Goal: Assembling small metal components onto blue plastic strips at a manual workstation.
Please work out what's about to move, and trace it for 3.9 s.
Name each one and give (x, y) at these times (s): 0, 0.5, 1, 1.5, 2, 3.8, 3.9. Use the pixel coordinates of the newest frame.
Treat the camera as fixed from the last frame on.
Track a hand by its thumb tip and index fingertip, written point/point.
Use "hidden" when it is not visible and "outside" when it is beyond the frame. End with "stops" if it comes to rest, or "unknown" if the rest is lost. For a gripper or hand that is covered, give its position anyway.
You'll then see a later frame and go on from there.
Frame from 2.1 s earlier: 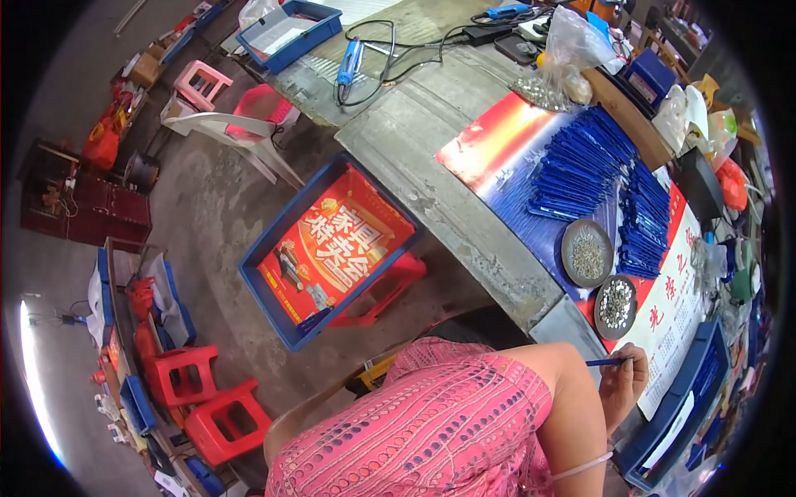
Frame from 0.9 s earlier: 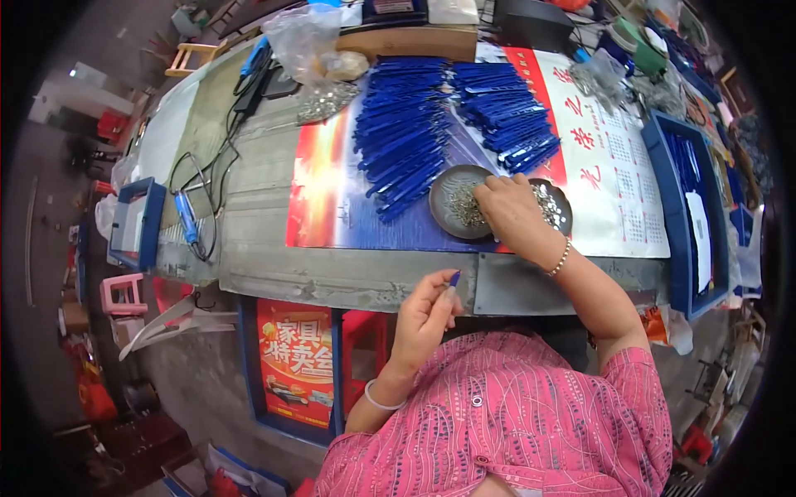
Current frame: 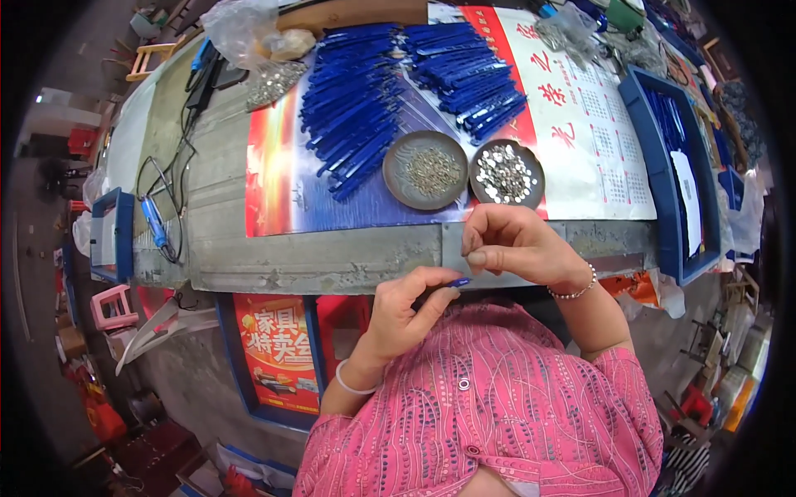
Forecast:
blue plastic strip: (453, 285) (483, 315) (487, 328) (474, 299) (462, 274) (501, 258) (503, 259)
left hand: (448, 289)/(449, 275) (474, 320)/(473, 310) (473, 332)/(470, 320) (466, 305)/(472, 286) (458, 280)/(463, 263) (492, 273)/(500, 245) (493, 275)/(501, 246)
right hand: (471, 259)/(474, 247) (488, 303)/(484, 290) (491, 325)/(489, 315) (492, 318)/(480, 302) (522, 223)/(517, 206) (509, 275)/(517, 265) (509, 276)/(518, 267)

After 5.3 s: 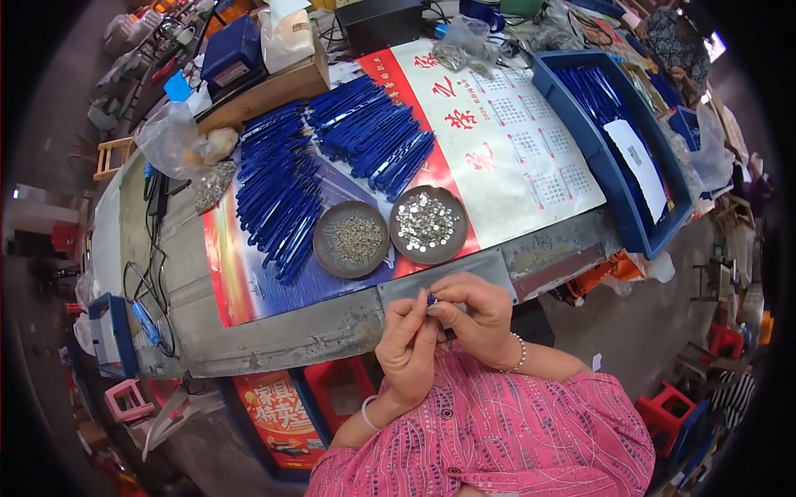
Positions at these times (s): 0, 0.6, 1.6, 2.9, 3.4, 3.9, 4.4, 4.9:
blue plastic strip: (432, 302) (439, 302) (433, 308) (438, 321) (426, 317) (450, 322) (432, 283) (391, 294)
left hand: (431, 320)/(425, 291) (434, 320)/(436, 295) (429, 324)/(426, 299) (440, 336)/(438, 313) (426, 335)/(418, 320) (439, 336)/(438, 323) (464, 280)/(473, 267) (415, 295)/(428, 283)
right hand: (432, 309)/(436, 299) (429, 309)/(440, 305) (436, 311)/(433, 300) (453, 288)/(475, 232) (439, 314)/(450, 290) (465, 295)/(473, 314) (515, 287)/(519, 285) (506, 286)/(512, 285)

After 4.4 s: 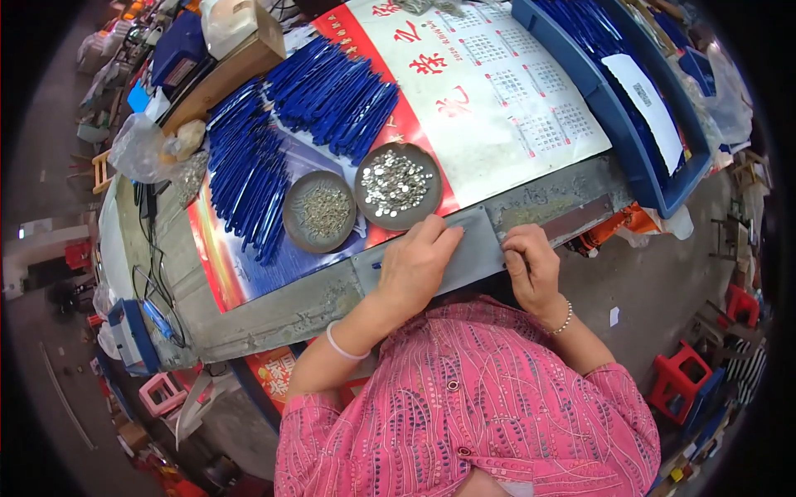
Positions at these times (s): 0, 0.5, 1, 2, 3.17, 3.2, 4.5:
blue plastic strip: (410, 251) (368, 266) (464, 261) (468, 285) (418, 247) (420, 246) (431, 261)
left hand: (446, 245)/(456, 230) (394, 264)/(407, 250) (458, 270)/(468, 253) (455, 297)/(462, 275) (444, 243)/(454, 227) (446, 242)/(457, 225) (427, 278)/(429, 256)
right hand: (505, 251)/(510, 248) (495, 251)/(503, 249) (497, 247)/(497, 242) (482, 268)/(482, 280) (494, 255)/(501, 255) (493, 257)/(501, 256) (436, 273)/(440, 258)

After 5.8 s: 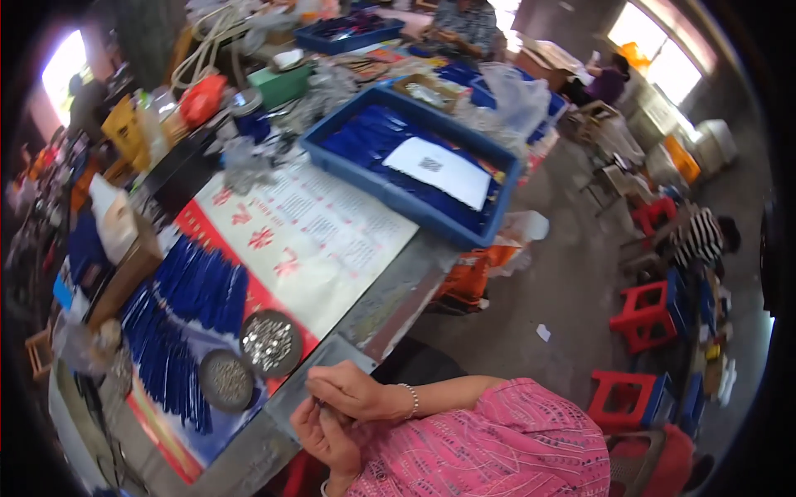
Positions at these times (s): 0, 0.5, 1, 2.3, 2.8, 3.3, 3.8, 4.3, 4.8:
blue plastic strip: hidden hidden (326, 387) (321, 394) (323, 404) (329, 412) (328, 415) (319, 413) (307, 457)
left hand: (319, 412)/(304, 399) (314, 408)/(298, 394) (325, 407)/(309, 391) (329, 409)/(310, 394) (332, 419)/(315, 406) (335, 423)/(322, 415) (338, 430)/(326, 424) (326, 428)/(310, 413) (311, 464)/(292, 454)
right hand: (308, 392)/(318, 391) (312, 403)/(311, 392) (317, 396)/(317, 383) (317, 397)/(321, 388) (320, 409)/(321, 401) (325, 410)/(329, 400) (327, 419)/(326, 414) (317, 417)/(318, 410) (297, 397)/(310, 415)

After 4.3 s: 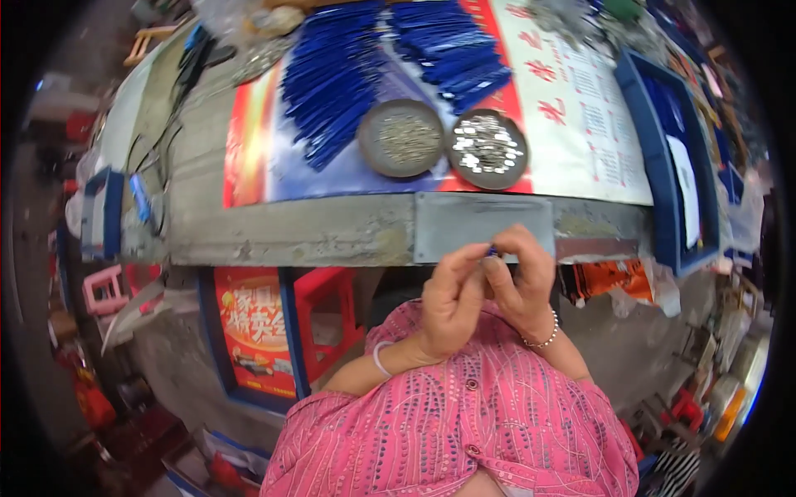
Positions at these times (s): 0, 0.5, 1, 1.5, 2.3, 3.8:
blue plastic strip: (491, 253) (414, 282) (298, 375) (307, 373) hidden hidden
left hand: (476, 273)/(480, 245) (407, 291)/(400, 265) (292, 366)/(289, 361) (304, 372)/(301, 370) (308, 228)/(309, 216) (370, 150)/(364, 130)
right hand: (488, 255)/(496, 250) (503, 220)/(472, 247) (368, 304)/(382, 289) (374, 320)/(391, 297) (418, 324)/(422, 304) (500, 207)/(536, 131)

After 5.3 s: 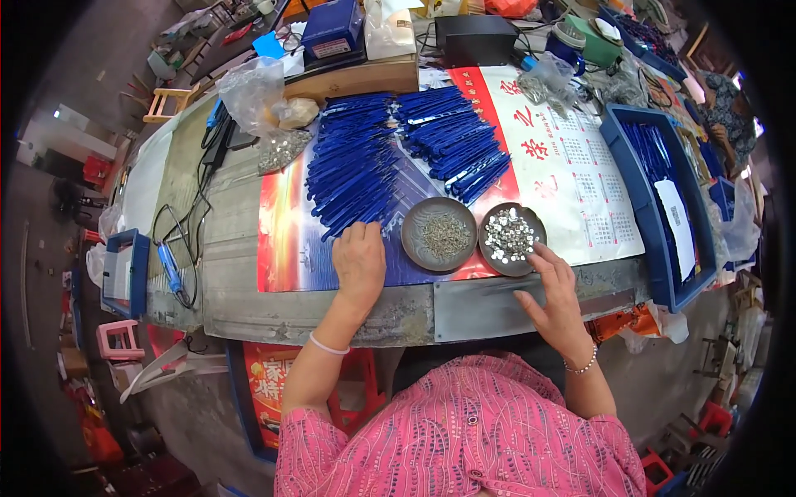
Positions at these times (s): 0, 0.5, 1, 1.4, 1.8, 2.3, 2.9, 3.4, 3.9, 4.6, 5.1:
blue plastic strip: hidden (379, 237) (392, 283) (416, 304) (399, 309) (457, 325) (464, 342) (457, 349) (456, 339) (455, 326) (471, 317)
left hand: (379, 237)/(378, 233) (381, 245)/(373, 245) (385, 299)/(385, 286) (410, 315)/(413, 304) (398, 314)/(403, 308) (450, 329)/(451, 318) (447, 347)/(450, 340) (445, 351)/(447, 343) (449, 351)/(461, 337) (451, 336)/(456, 318) (467, 330)/(471, 311)
right hand: (524, 295)/(534, 256) (522, 299)/(527, 265) (458, 248)/(453, 231) (455, 237)/(458, 234) (433, 233)/(439, 228) (477, 279)/(482, 280) (465, 329)/(474, 332) (464, 345)/(474, 335) (476, 354)/(481, 342) (514, 279)/(512, 264) (494, 330)/(499, 323)

